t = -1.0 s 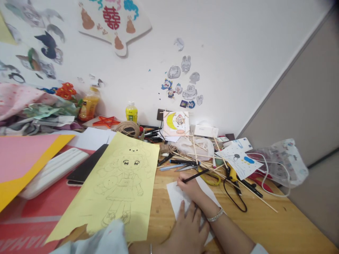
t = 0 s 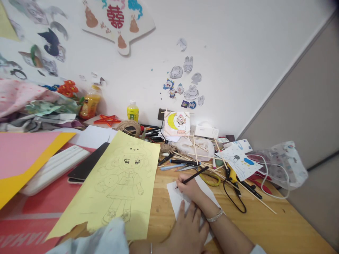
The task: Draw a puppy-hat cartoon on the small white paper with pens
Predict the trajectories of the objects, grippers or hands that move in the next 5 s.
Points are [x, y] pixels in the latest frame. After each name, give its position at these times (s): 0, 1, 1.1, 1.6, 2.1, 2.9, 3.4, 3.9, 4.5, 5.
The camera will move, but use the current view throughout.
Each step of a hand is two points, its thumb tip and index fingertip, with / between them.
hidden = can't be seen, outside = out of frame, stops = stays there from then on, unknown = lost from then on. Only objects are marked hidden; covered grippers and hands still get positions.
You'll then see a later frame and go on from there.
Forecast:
black pen: [194, 176] [194, 175] [195, 174] [195, 174] [194, 174] [194, 173] [222, 155] [211, 159] [204, 156] [206, 176]
small white paper: [189, 207] [189, 207] [189, 207] [190, 207] [190, 207] [190, 206] [178, 203] [183, 204] [191, 205] [191, 205]
right hand: [178, 181]/[182, 187] [180, 182]/[183, 185] [180, 181]/[183, 184] [181, 182]/[183, 185] [181, 182]/[184, 184] [182, 179]/[185, 184] [216, 159]/[216, 167] [214, 165]/[212, 165] [202, 168]/[196, 163] [230, 172]/[228, 171]

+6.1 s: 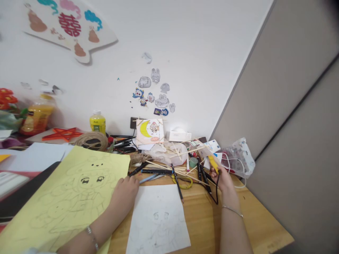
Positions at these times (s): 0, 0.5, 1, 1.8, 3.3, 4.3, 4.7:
light blue pen: [148, 179] [148, 179] [148, 179] [162, 183] [177, 180] [179, 188] [181, 189]
yellow glue gun with black cord: [213, 163] [215, 163] [209, 167] [206, 177] stops
white card with blue cloud drawing: [208, 153] [209, 153] [213, 160] [213, 164] stops
left hand: [138, 189]/[136, 185] [136, 191]/[135, 186] [132, 189]/[129, 185] [155, 201]/[156, 196] outside/[160, 221] [135, 235]/[152, 217] [149, 230]/[151, 218]
right hand: [215, 165]/[214, 165] [216, 165]/[216, 165] [205, 167]/[208, 165] [163, 177]/[161, 181] [170, 170]/[164, 174] [155, 185]/[156, 187] [153, 189]/[159, 197]

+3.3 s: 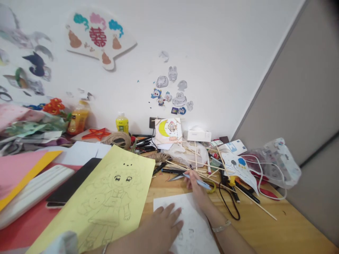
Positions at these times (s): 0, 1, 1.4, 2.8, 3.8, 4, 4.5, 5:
light blue pen: [197, 181] [189, 184] [188, 182] [185, 189] stops
left hand: outside/[183, 224] [160, 233]/[175, 218] [173, 231]/[174, 218] [170, 238]/[175, 222] [169, 236]/[176, 222] [169, 236]/[176, 222] stops
right hand: [192, 171]/[185, 175] [177, 185]/[177, 188] [174, 189]/[181, 199] [176, 195]/[182, 206] [176, 193]/[182, 206] [177, 193]/[182, 205] [179, 192]/[185, 203] [177, 194]/[181, 206]

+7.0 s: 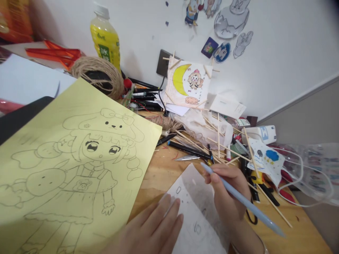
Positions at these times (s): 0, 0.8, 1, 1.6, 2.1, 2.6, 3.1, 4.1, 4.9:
small white paper: [195, 217] [193, 222] [189, 211] [185, 205] [187, 207] [195, 217] [192, 218] [192, 220] [191, 221]
light blue pen: [241, 198] [231, 198] [232, 198] [214, 189] [222, 193] [215, 201] [215, 205] [212, 210] [212, 205]
left hand: [175, 244]/[181, 222] [167, 247]/[175, 213] [167, 236]/[176, 212] [170, 222]/[174, 210] [166, 228]/[171, 208] [152, 239]/[174, 211] [152, 239]/[175, 205] [149, 242]/[175, 207] [151, 242]/[175, 206]
right hand: [211, 174]/[215, 175] [203, 175]/[201, 176] [201, 172]/[198, 171] [192, 169]/[189, 166] [195, 173]/[194, 173] [184, 186]/[195, 204] [184, 187]/[189, 205] stops

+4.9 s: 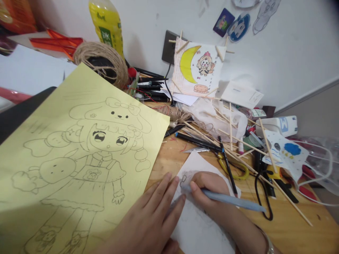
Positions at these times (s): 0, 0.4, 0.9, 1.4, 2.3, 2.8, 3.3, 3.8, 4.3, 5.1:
light blue pen: [225, 198] [226, 199] [227, 199] [227, 199] [226, 202] [221, 204] [223, 205] [223, 205] [224, 204] [222, 197]
right hand: [191, 180]/[198, 199] [192, 179]/[198, 198] [194, 179]/[201, 198] [195, 178]/[200, 196] [191, 178]/[195, 197] [186, 181]/[190, 200] [190, 178]/[194, 198] [191, 178]/[196, 198] [189, 181]/[192, 198] [186, 181]/[191, 200]

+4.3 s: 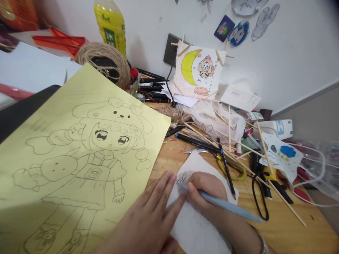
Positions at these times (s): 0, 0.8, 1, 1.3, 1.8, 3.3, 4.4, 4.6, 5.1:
light blue pen: [222, 204] [220, 197] [219, 194] [219, 193] [219, 193] [226, 194] stops
right hand: [189, 181]/[192, 198] [186, 181]/[191, 199] [187, 181]/[191, 199] [188, 181]/[194, 198] [189, 181]/[194, 198] [195, 179]/[197, 196] [195, 176]/[201, 193] stops

